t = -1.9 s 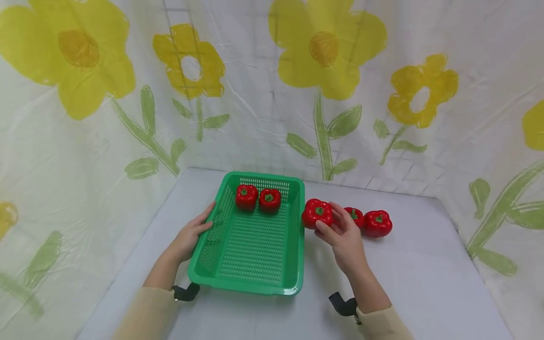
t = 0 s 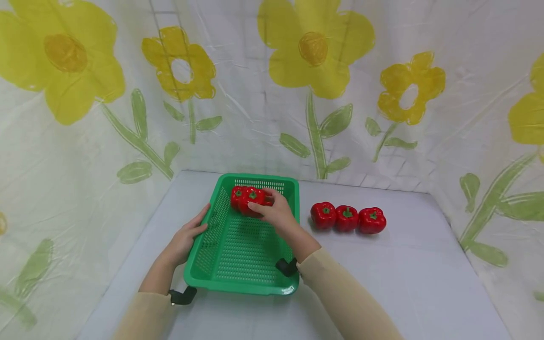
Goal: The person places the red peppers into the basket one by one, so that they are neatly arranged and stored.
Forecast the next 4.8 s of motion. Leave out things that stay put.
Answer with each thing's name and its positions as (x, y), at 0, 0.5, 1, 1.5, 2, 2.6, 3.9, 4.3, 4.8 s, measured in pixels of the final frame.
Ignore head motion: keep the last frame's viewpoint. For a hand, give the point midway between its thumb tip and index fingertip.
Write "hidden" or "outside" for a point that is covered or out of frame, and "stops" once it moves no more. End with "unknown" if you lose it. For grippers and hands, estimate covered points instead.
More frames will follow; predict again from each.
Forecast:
red bell pepper: (252, 201) (241, 210) (235, 218) stops
right hand: (251, 196) (240, 206) (234, 215) (233, 215) (233, 214) (241, 213) (293, 199) (309, 202) (329, 206)

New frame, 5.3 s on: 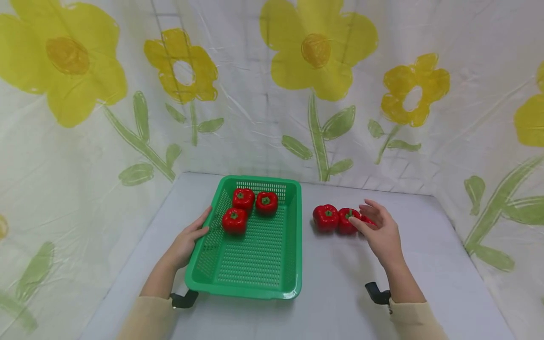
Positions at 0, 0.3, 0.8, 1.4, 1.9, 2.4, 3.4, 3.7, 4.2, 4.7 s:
red bell pepper: (371, 221) (371, 221) (371, 221) (371, 221) (375, 223) (381, 222) (384, 213) (382, 210) (377, 206) (369, 203)
right hand: (355, 208) (367, 209) (377, 213) (378, 217) (376, 218) (383, 217) (387, 206) (385, 203) (380, 199) (372, 195)

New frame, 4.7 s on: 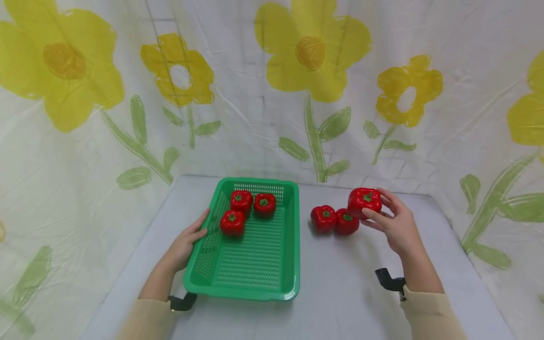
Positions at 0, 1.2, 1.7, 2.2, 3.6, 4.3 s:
red bell pepper: (365, 203) (338, 202) (318, 204) (302, 206) (265, 209) (259, 220)
right hand: (369, 195) (340, 196) (320, 200) (303, 202) (264, 203) (256, 216)

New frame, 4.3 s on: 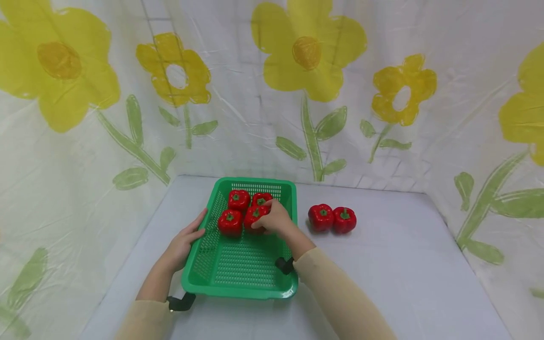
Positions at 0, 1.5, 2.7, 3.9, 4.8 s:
right hand: (254, 215) (259, 210) (318, 199) (345, 210) (343, 214)

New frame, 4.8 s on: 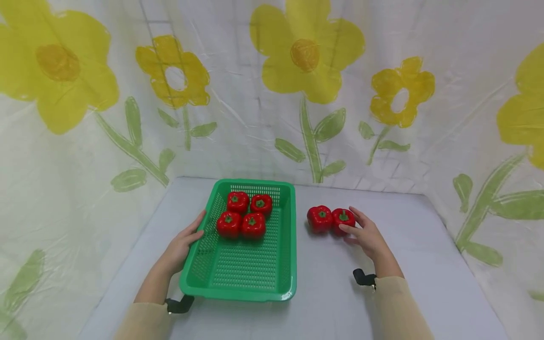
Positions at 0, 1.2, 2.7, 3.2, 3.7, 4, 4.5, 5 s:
red bell pepper: (343, 221) (353, 213) (318, 207) (305, 211) (285, 216) (272, 220) (254, 226) (241, 234)
right hand: (342, 216) (355, 209) (319, 206) (305, 211) (286, 215) (271, 220) (254, 225) (240, 232)

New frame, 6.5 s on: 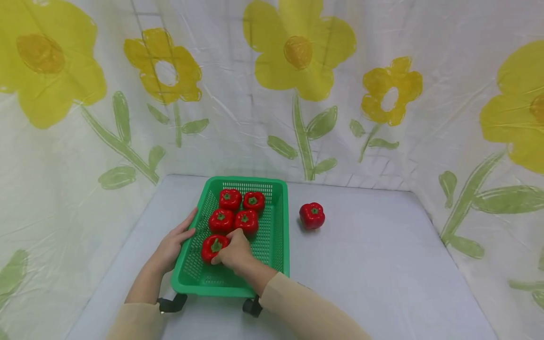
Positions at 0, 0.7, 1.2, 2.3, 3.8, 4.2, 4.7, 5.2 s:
right hand: (215, 250) (214, 251) (215, 251) (231, 233) (316, 207) (313, 210) (310, 212) (310, 215)

